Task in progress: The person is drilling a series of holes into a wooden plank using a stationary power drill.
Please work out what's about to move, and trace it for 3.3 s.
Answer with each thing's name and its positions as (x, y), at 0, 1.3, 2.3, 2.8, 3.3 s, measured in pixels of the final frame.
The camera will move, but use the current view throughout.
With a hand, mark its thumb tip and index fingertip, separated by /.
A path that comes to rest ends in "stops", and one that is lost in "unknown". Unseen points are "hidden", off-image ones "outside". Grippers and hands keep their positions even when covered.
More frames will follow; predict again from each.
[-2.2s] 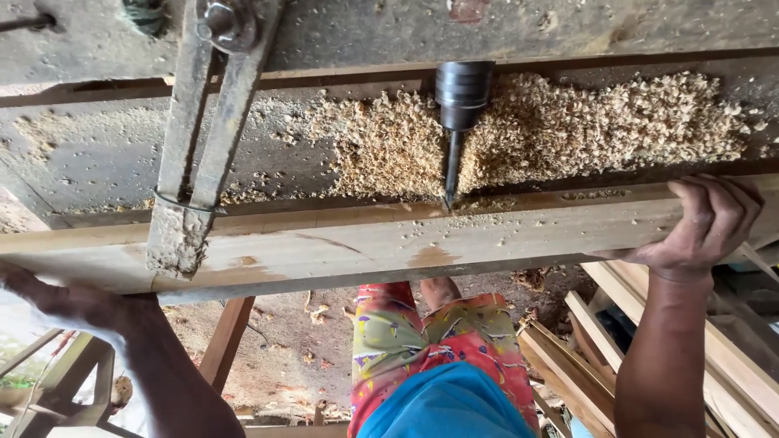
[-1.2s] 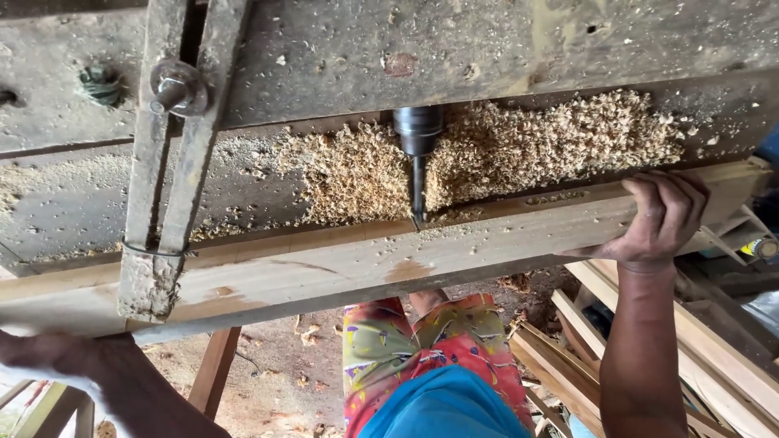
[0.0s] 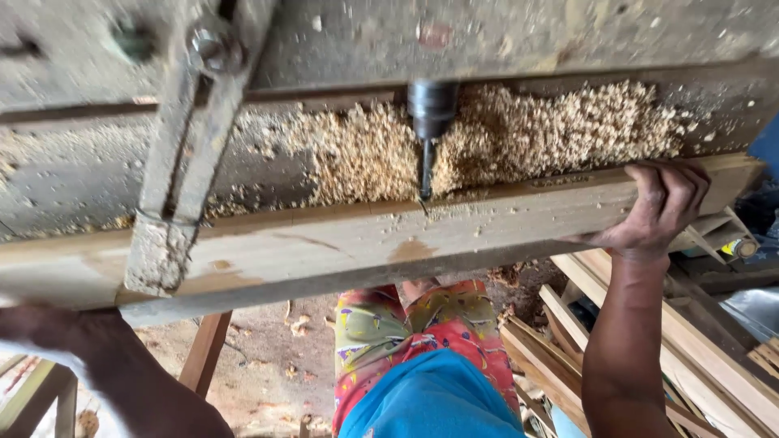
left hand: (5, 321)/outside outside outside outside outside
right hand: (565, 250)/(629, 170) (571, 266)/(619, 188) (560, 259)/(625, 184) (559, 256)/(626, 181) (564, 250)/(631, 172)

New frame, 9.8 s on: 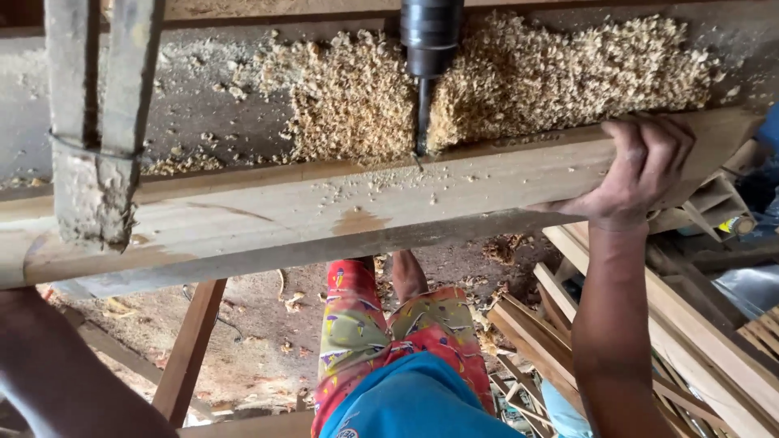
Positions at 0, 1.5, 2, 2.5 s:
long pale wooden plank: (329, 208) (313, 219) stops
right hand: (544, 221)/(607, 123) (521, 232)/(589, 139) (527, 223)/(594, 129) (526, 222)/(597, 130)

